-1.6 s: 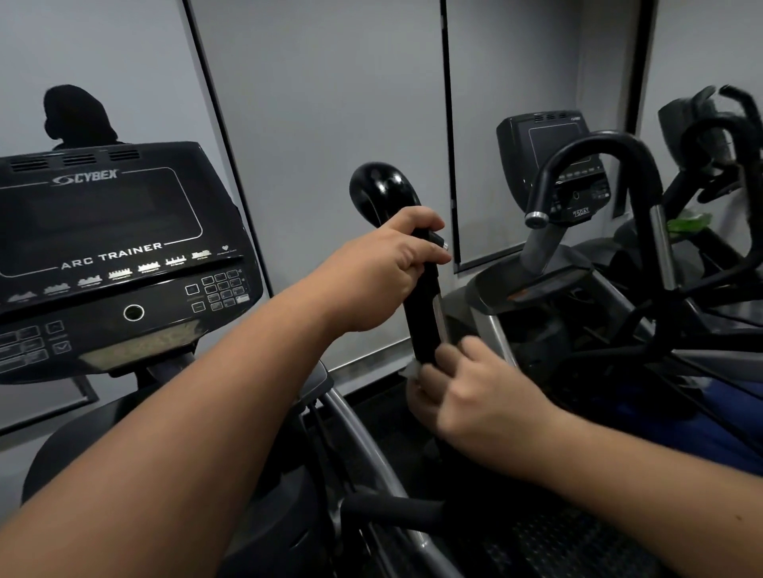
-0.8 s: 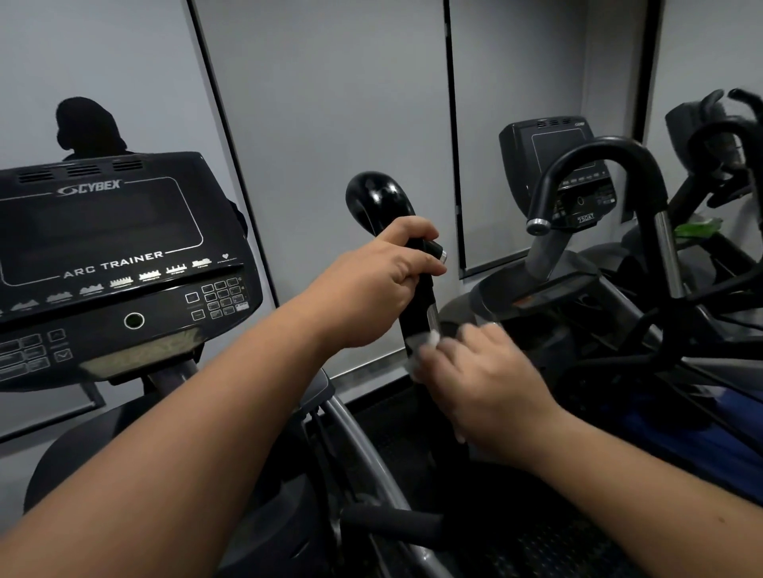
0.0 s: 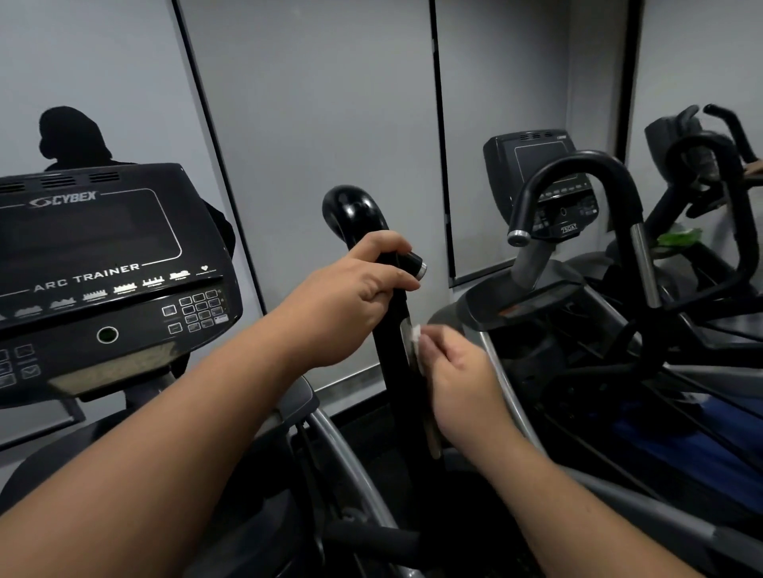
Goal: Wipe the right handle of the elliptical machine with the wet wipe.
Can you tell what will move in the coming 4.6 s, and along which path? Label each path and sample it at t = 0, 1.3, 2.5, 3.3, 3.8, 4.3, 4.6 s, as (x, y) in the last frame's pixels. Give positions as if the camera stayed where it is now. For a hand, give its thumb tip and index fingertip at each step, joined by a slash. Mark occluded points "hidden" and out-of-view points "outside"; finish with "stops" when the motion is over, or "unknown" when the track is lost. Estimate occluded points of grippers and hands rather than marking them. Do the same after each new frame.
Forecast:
white wet wipe: (416, 342) (434, 401) (419, 450) (448, 492) (441, 481) (458, 493) (452, 487)
black elliptical handle with silver sensor strip: (396, 346) (404, 368) (403, 371) (408, 387) stops
left hand: (388, 285)/(423, 287) (389, 292)/(419, 280) (409, 393)/(436, 342) (406, 417)/(432, 354) (406, 416)/(430, 352) (410, 414)/(432, 351) (412, 415)/(442, 381)
right hand: (417, 334)/(406, 352) (428, 410)/(408, 415) (420, 459)/(429, 449) (456, 461)/(457, 473) (448, 467)/(447, 453) (455, 477)/(460, 475) (449, 475)/(449, 478)

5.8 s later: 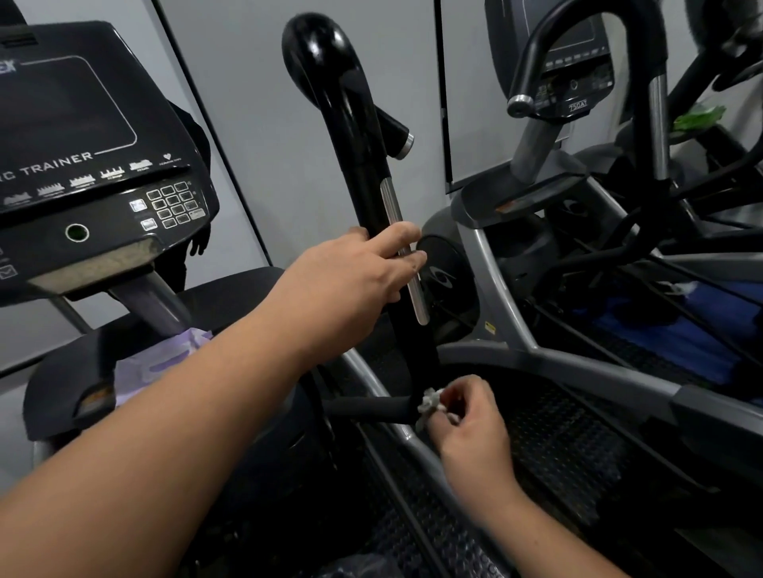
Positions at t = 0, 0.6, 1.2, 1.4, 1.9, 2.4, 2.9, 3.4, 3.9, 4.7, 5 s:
white wet wipe: (433, 405) (425, 353) (436, 325) (437, 329) (439, 340) (397, 343) (415, 373) (413, 385) (414, 391) (418, 413) (422, 409)
left hand: (396, 284)/(429, 247) (390, 283)/(427, 246) (387, 284)/(428, 248) (390, 288)/(427, 241) (407, 346)/(424, 339) (400, 347)/(398, 354) (423, 366)/(414, 375) (415, 388)/(415, 387) (405, 396)/(412, 384) (416, 421)/(409, 413) (424, 413)/(415, 400)
right hand: (428, 410)/(438, 400) (428, 366)/(428, 362) (433, 327)/(429, 331) (433, 363)/(421, 361) (433, 306)/(413, 325) (368, 262)/(403, 246) (367, 253)/(405, 259) (369, 253)/(404, 262) (369, 253)/(401, 259) (372, 288)/(399, 271) (372, 288)/(400, 270)

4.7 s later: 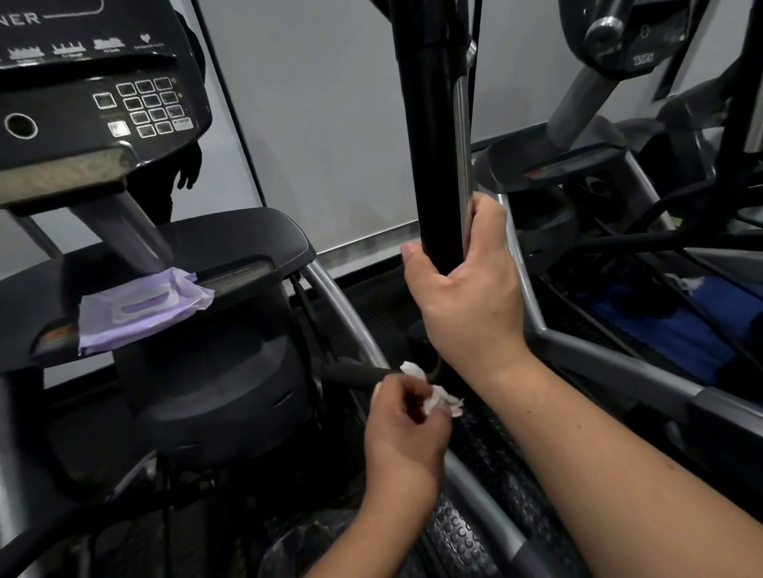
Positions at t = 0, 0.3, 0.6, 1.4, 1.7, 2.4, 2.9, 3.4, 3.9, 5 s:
white wet wipe: (436, 396) (445, 394) (434, 385) (419, 373) (408, 368) hidden hidden (411, 367) (389, 401) (379, 364)
left hand: (433, 404)/(427, 395) (445, 397)/(439, 383) (422, 394)/(438, 368) (398, 391)/(424, 371) (386, 387)/(411, 367) (416, 365)/(423, 376) (419, 367)/(425, 374) (391, 379)/(420, 372) (400, 407)/(397, 393) (377, 391)/(386, 363)

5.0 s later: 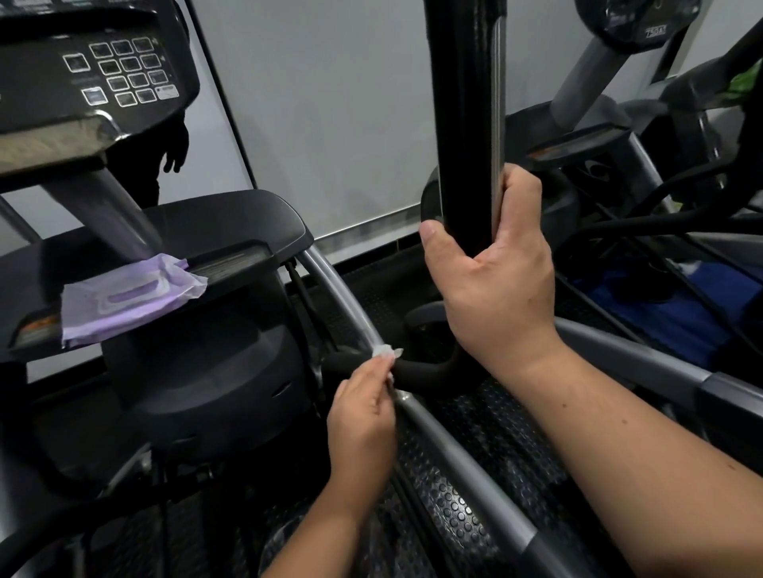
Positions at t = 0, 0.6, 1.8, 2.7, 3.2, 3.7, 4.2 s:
white wet wipe: (386, 354) (370, 361) (403, 358) (382, 392) (363, 388) (281, 513) (261, 575)
left hand: (385, 382)/(393, 353) (360, 375)/(381, 346) (366, 364)/(399, 366) (395, 399)/(398, 383) (364, 406)/(368, 386) (258, 528)/(265, 517) outside
right hand: (428, 218)/(473, 191) (427, 219)/(479, 193) (426, 220)/(472, 188) (427, 221)/(475, 195) (417, 279)/(465, 200) (271, 532)/(270, 529) (281, 576)/(285, 562)

